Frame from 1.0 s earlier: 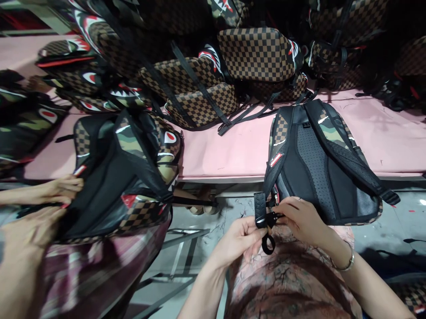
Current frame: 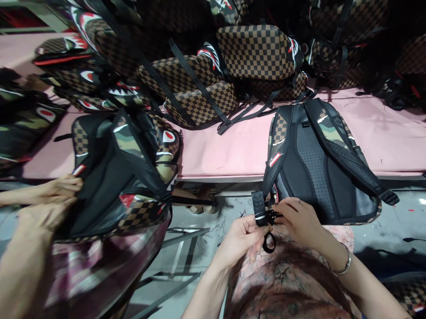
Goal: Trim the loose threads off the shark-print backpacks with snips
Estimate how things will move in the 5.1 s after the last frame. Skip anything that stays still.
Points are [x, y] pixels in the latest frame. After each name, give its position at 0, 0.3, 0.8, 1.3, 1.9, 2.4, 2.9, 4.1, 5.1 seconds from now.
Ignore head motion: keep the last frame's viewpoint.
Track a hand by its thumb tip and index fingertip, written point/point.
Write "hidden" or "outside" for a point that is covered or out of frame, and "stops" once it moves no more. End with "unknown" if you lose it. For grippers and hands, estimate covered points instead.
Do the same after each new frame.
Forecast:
black thread snips with red tag: [275, 214] [273, 213] [289, 200] [275, 189] [272, 184] [270, 192] [271, 196] [276, 196] [273, 191]
left hand: [274, 229]/[265, 235] [259, 230]/[259, 241] [266, 201]/[263, 204] [246, 188]/[246, 189] [250, 189]/[244, 186] [257, 195]/[255, 190] [261, 198]/[259, 193] [261, 195]/[255, 191] [259, 198]/[253, 190]
right hand: [282, 216]/[272, 210] [282, 216]/[273, 212] [281, 200]/[280, 198] [267, 188]/[264, 186] [265, 189]/[265, 192] [263, 194]/[261, 196] [265, 197]/[263, 197] [280, 199]/[279, 194] [264, 192]/[261, 191]

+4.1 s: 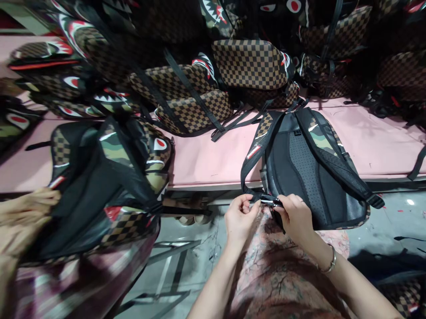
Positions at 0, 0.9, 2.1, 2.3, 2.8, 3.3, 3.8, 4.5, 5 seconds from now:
black thread snips with red tag: [273, 202] [269, 197] [270, 196] [268, 198] [264, 197] [270, 188] [261, 194] [264, 200] [268, 198]
left hand: [258, 202]/[251, 198] [256, 205]/[249, 197] [248, 204]/[254, 203] [248, 204]/[254, 203] [250, 204]/[255, 206] [246, 200]/[247, 200] [246, 200]/[245, 196] [250, 204]/[244, 211] [252, 202]/[247, 208]
right hand: [277, 205]/[276, 200] [261, 198]/[258, 198] [268, 196]/[266, 195] [269, 198]/[269, 199] [265, 197]/[268, 198] [264, 190]/[261, 190] [253, 198]/[252, 198] [260, 202]/[258, 203] [263, 200]/[263, 196]

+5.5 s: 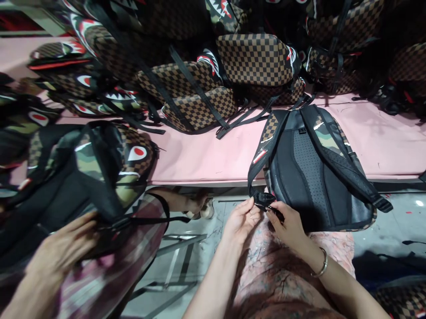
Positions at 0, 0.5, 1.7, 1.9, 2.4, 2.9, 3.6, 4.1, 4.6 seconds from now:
checkered camo shark-print backpack with black padded back: [317, 170] [316, 170] [315, 170] [315, 170] [315, 169] [316, 169] [315, 170] [297, 170] [284, 161]
black thread snips with red tag: [272, 210] [273, 205] [271, 204] [270, 202] [268, 201] [267, 198] [265, 194] [276, 208] [345, 206]
left hand: [257, 200]/[251, 206] [257, 201]/[252, 205] [256, 198]/[249, 205] [256, 199]/[250, 205] [256, 198]/[249, 205] [255, 197]/[248, 204] [254, 203]/[252, 200] [230, 187]/[229, 187] [228, 154]/[225, 149]
right hand: [269, 213]/[268, 209] [268, 207]/[268, 208] stops

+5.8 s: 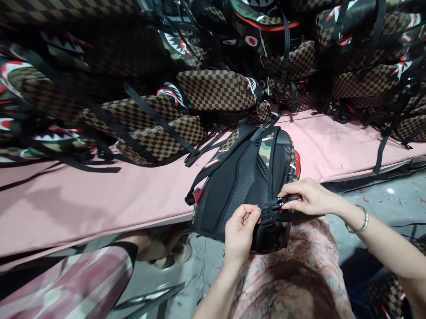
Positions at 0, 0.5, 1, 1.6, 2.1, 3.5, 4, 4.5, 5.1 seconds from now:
checkered camo shark-print backpack with black padded back: [245, 188] [246, 188] [248, 185] [246, 192] [249, 193] [234, 195] [235, 196] [237, 194] [236, 189]
black thread snips with red tag: [288, 198] [284, 192] [291, 204] [296, 204] [277, 225] [282, 198] [274, 200] [280, 211] [277, 210]
left hand: [260, 209]/[259, 213] [257, 206]/[261, 210] [268, 211]/[269, 215] [260, 207]/[262, 214] [267, 212]/[248, 223] [255, 197]/[252, 205] [253, 196]/[252, 204] [249, 195]/[251, 202] [256, 217]/[257, 211]
right hand: [284, 207]/[280, 204] [288, 199]/[285, 198] [292, 208]/[292, 207] [291, 215]/[282, 201] [274, 234]/[274, 221] [283, 204]/[281, 198] [277, 205]/[277, 200] [273, 214]/[271, 208] [267, 210]/[266, 212]

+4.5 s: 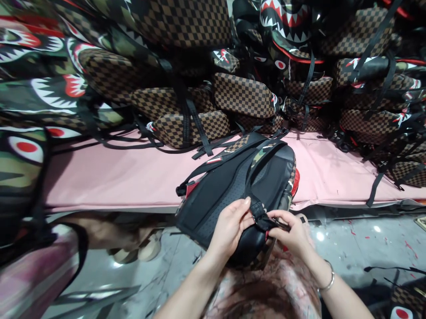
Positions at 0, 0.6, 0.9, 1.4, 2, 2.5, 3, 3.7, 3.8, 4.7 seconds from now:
black thread snips with red tag: [278, 223] [275, 222] [271, 221] [278, 224] [280, 232] [282, 229] [276, 225] [276, 233] [276, 233] [275, 229]
left hand: [254, 200]/[253, 208] [255, 224]/[256, 219] [256, 223]/[259, 221] [254, 215]/[251, 223] [258, 219]/[257, 224] [261, 221]/[259, 228] [261, 220]/[259, 226] [260, 211]/[245, 226] stops
right hand: [271, 225]/[269, 218] [266, 219]/[263, 221] [265, 222]/[261, 222] [269, 219]/[267, 223] [278, 236]/[274, 236] [279, 234]/[274, 233] [279, 225]/[279, 234] [277, 239]/[275, 229] [276, 239]/[274, 229] [275, 237]/[273, 226]

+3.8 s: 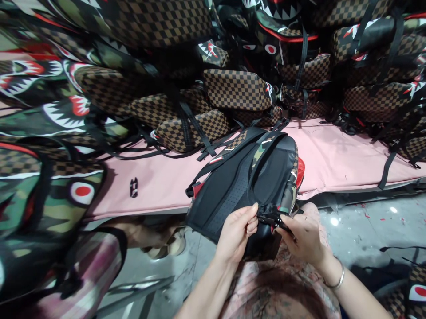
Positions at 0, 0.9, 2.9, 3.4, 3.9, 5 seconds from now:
black thread snips with red tag: [281, 224] [279, 221] hidden hidden [310, 235] [291, 222]

